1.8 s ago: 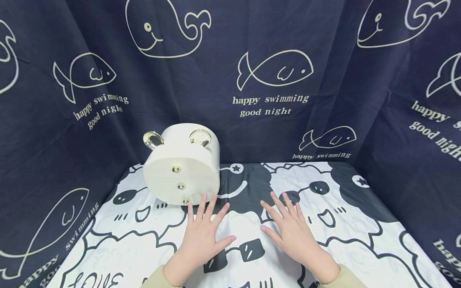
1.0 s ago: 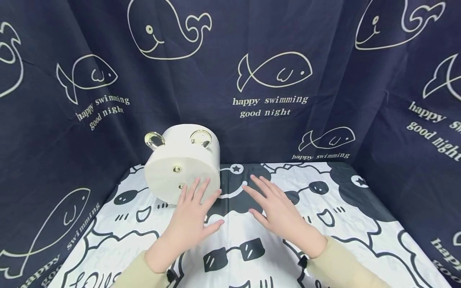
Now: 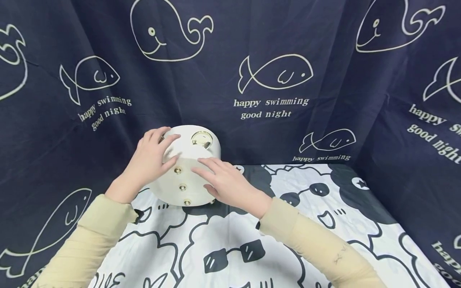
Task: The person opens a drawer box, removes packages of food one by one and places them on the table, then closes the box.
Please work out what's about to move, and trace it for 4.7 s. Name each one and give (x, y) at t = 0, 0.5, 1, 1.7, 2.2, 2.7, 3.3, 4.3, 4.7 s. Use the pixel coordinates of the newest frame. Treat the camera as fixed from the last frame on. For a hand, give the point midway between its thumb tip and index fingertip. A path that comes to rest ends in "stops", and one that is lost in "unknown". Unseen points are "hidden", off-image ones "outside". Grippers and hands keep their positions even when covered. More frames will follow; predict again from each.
white drawer with gold knob: (181, 168) (181, 168) (181, 168) (181, 167) (182, 168) (181, 168) (181, 170) (179, 178) (178, 181)
left hand: (181, 146) (170, 136) (166, 137) (159, 135) (165, 139) stops
right hand: (203, 177) (190, 176) (182, 176) (176, 175) (177, 171) (179, 173) (178, 173) (176, 186) (174, 190)

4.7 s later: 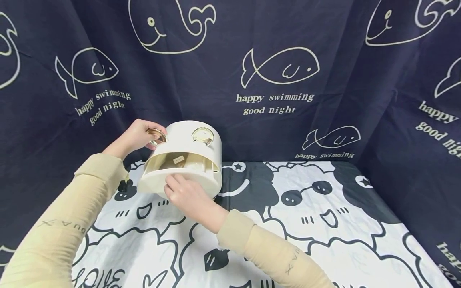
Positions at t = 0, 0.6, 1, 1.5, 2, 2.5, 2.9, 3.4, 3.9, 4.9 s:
clear plastic food packet: (183, 162) (183, 162) (183, 162) (183, 162) (183, 162) (183, 162) (183, 162) (183, 162) (171, 170) (169, 167)
right hand: (174, 188) (173, 195) (171, 199) (173, 200) (177, 195) (192, 169) (199, 173) (201, 181) (189, 188) (186, 176)

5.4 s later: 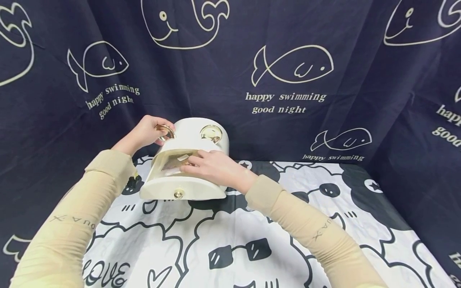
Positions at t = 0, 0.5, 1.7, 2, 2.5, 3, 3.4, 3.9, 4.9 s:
clear plastic food packet: (180, 164) (176, 160) (169, 153) (170, 150) (195, 140) (232, 133) (251, 139) (256, 146) (258, 159)
right hand: (192, 169) (194, 160) (195, 145) (203, 141) (227, 132) (263, 129) (276, 135) (276, 145) (277, 159)

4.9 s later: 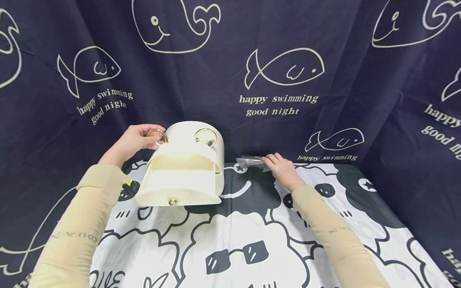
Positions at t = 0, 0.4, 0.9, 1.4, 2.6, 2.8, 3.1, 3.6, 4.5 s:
clear plastic food packet: (253, 162) (254, 163) (252, 164) (251, 167) (256, 173) stops
right hand: (272, 161) (271, 162) (267, 163) (269, 168) (272, 181) (272, 183) (273, 186) (274, 187) (260, 179)

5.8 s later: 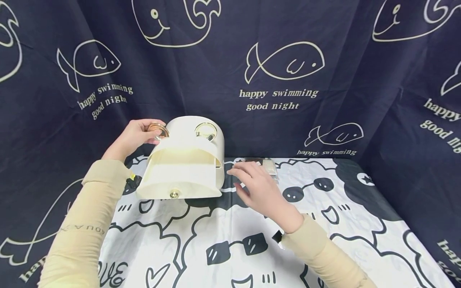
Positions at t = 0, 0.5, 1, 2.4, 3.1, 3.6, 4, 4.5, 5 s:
right hand: (237, 178) (222, 185) (207, 194) (173, 202) (175, 197) (175, 195) (175, 191) (176, 189) (176, 185)

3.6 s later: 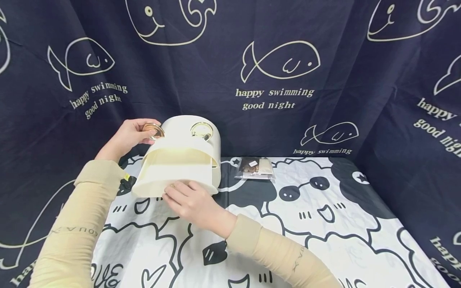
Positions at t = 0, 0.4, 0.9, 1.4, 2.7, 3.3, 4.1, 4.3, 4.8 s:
white drawer with gold knob: (175, 181) (176, 178) (175, 177) (177, 174) (181, 162) stops
right hand: (170, 195) (171, 192) (171, 189) (172, 186) (177, 168) stops

